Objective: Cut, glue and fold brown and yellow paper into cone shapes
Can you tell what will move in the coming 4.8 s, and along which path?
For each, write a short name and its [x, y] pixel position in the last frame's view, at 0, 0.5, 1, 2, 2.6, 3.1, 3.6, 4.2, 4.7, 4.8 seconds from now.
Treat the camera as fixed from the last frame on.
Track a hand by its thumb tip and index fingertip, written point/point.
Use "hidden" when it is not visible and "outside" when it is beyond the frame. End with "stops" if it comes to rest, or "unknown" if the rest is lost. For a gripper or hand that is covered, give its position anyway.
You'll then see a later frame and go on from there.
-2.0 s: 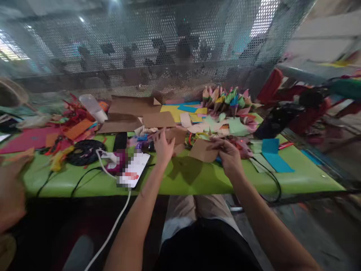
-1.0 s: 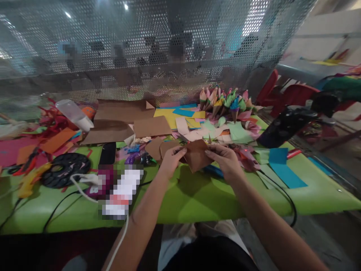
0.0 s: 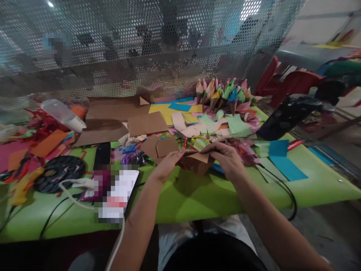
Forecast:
small brown paper piece: [197, 162] [193, 151] [195, 149] [207, 145] [208, 146] [209, 145] [208, 146] [209, 147] [206, 148] [204, 146]
left hand: [188, 149]/[196, 156] [188, 147]/[188, 156] [194, 149]/[190, 158] [197, 156]/[195, 164] [197, 159]/[195, 164] [195, 159]/[196, 160] [195, 158]/[194, 164] [199, 159]/[201, 159] [200, 157]/[202, 161] [198, 156]/[198, 162]
right hand: [210, 154]/[202, 153] [204, 154]/[200, 141] [196, 156]/[198, 157] [211, 145]/[215, 148] [214, 145]/[216, 148] [216, 143]/[219, 146] [216, 144]/[219, 146] [215, 145]/[218, 148] [210, 147]/[212, 146] [210, 147]/[213, 142]

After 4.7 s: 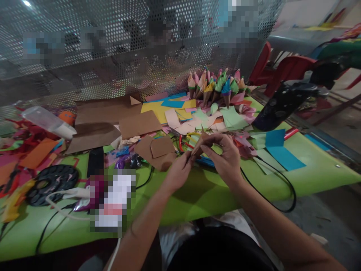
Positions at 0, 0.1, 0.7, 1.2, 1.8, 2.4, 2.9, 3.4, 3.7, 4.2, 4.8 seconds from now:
small brown paper piece: [200, 145] [199, 144] [198, 143] [194, 144] [193, 143] [192, 151] [197, 152] [201, 150] [200, 150] [202, 149] [193, 146]
left hand: [195, 156]/[198, 159] [193, 155]/[194, 161] [193, 152]/[191, 161] [188, 149]/[187, 163] [190, 149]/[189, 159] [195, 156]/[196, 150] [196, 157]/[201, 155] [194, 157]/[193, 157] [194, 155]/[193, 157] [191, 157]/[190, 161] [184, 150]/[185, 159]
right hand: [204, 145]/[206, 143] [205, 144]/[207, 139] [197, 149]/[201, 151] [199, 147]/[200, 150] [202, 144]/[199, 146] [197, 149]/[196, 151] [200, 148]/[201, 143] [207, 142]/[207, 144] [206, 142]/[206, 144] [206, 143]/[205, 145] [197, 150]/[199, 140]

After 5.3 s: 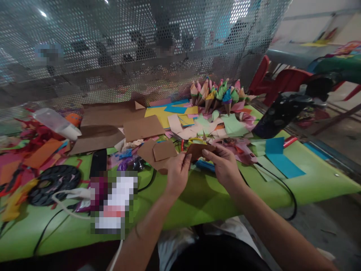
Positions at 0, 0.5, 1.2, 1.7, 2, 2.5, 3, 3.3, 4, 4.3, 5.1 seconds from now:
small brown paper piece: [199, 151] [194, 153] [173, 146] [175, 146] [174, 145] [170, 145] [173, 146] [176, 147] [175, 146] [177, 147] [179, 146]
red-handled scissors: [183, 145] [183, 145] [183, 145] [187, 157] [188, 154] [194, 152] [199, 161] [197, 160] [194, 164] [194, 164] [198, 163]
left hand: [191, 154]/[189, 164] [190, 154]/[191, 162] [170, 144]/[169, 154] [172, 146]/[173, 154] [170, 145]/[171, 152] [167, 143]/[167, 154] [170, 145]/[171, 154] [173, 147]/[175, 150] [170, 146]/[172, 155] [172, 147]/[174, 157] [173, 148]/[175, 158]
right hand: [202, 151]/[203, 152] [204, 150]/[206, 153] [200, 154]/[198, 150] [197, 151]/[193, 139] [195, 155]/[189, 144] [200, 156]/[194, 144] [212, 167]/[200, 152] [210, 172]/[200, 154] [204, 176]/[194, 156] [201, 175]/[194, 159] [201, 173]/[195, 161]

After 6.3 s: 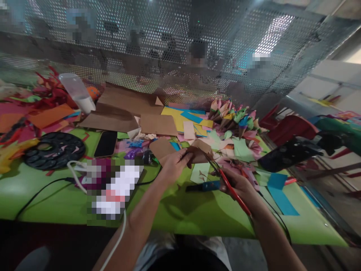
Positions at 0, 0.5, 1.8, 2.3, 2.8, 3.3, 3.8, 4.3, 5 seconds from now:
small brown paper piece: [198, 155] [199, 158] [198, 158] [188, 150] [190, 149] [192, 160] [194, 155] [189, 157] [184, 155]
red-handled scissors: [223, 178] [225, 179] [228, 175] [202, 160] [209, 167] [209, 167] [209, 167] [209, 167] [203, 162]
left hand: [195, 153]/[191, 163] [197, 156]/[195, 165] [197, 155]/[193, 166] [185, 144]/[187, 149] [184, 147]/[187, 147] [193, 155]/[190, 150] [195, 154]/[191, 153] [194, 155]/[188, 154] [189, 152]/[184, 150]
right hand: [215, 186]/[210, 176] [218, 189]/[213, 173] [220, 177]/[216, 168] [202, 153]/[196, 145] [201, 147]/[199, 149] [199, 155]/[202, 147] [208, 148]/[205, 148] [200, 152]/[199, 157] [208, 161]/[204, 148]

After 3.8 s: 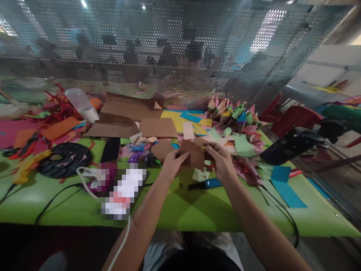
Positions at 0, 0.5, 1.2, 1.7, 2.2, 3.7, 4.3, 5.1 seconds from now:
small brown paper piece: [193, 154] [188, 156] [184, 154] [182, 153] [182, 153] [182, 154] [182, 154] [167, 142]
red-handled scissors: [209, 164] [209, 164] [203, 160] [206, 157] [204, 166] [199, 167] [203, 165] [186, 141]
left hand: [193, 153]/[190, 152] [193, 154]/[188, 154] [188, 152]/[184, 150] [186, 150]/[182, 150] [185, 150]/[182, 148] [186, 151]/[183, 151] [186, 151]/[183, 150] [172, 141]/[169, 140]
right hand: [205, 147]/[204, 147] [199, 151]/[199, 156] [210, 159]/[204, 147] [206, 161]/[202, 147] [199, 166]/[196, 159] [195, 168]/[195, 162] [197, 166]/[197, 160] [186, 141]/[182, 132]

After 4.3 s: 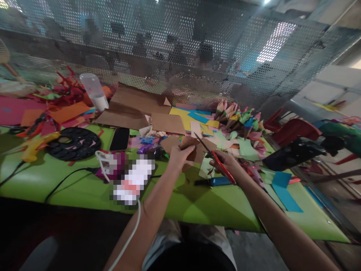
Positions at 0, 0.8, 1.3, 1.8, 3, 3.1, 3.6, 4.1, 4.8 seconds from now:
small brown paper piece: [193, 150] [179, 136] [179, 132] [177, 130] [181, 137] [180, 142] [206, 167] [197, 172] [198, 175]
red-handled scissors: [217, 160] [196, 139] [201, 144] stops
blue utility knife: [215, 181] [215, 181] [215, 181] [213, 181] [207, 146] [206, 145] [212, 144] stops
light green paper scrap: [207, 169] [207, 169] [207, 169] [208, 164] [199, 152] stops
left hand: [198, 147]/[193, 146] [185, 136]/[181, 135] [185, 136]/[182, 135] [182, 135]/[179, 135] [187, 141]/[182, 140] [189, 142]/[184, 140] [193, 164]/[187, 155] [198, 192]/[202, 182] [198, 196]/[201, 181]
right hand: [206, 162]/[204, 157] [194, 138]/[190, 130] [223, 169]/[217, 169] [208, 172]/[202, 168] [212, 151]/[205, 144] [208, 146]/[202, 143] [208, 160]/[213, 164] [205, 154]/[202, 155] [204, 149]/[198, 149]

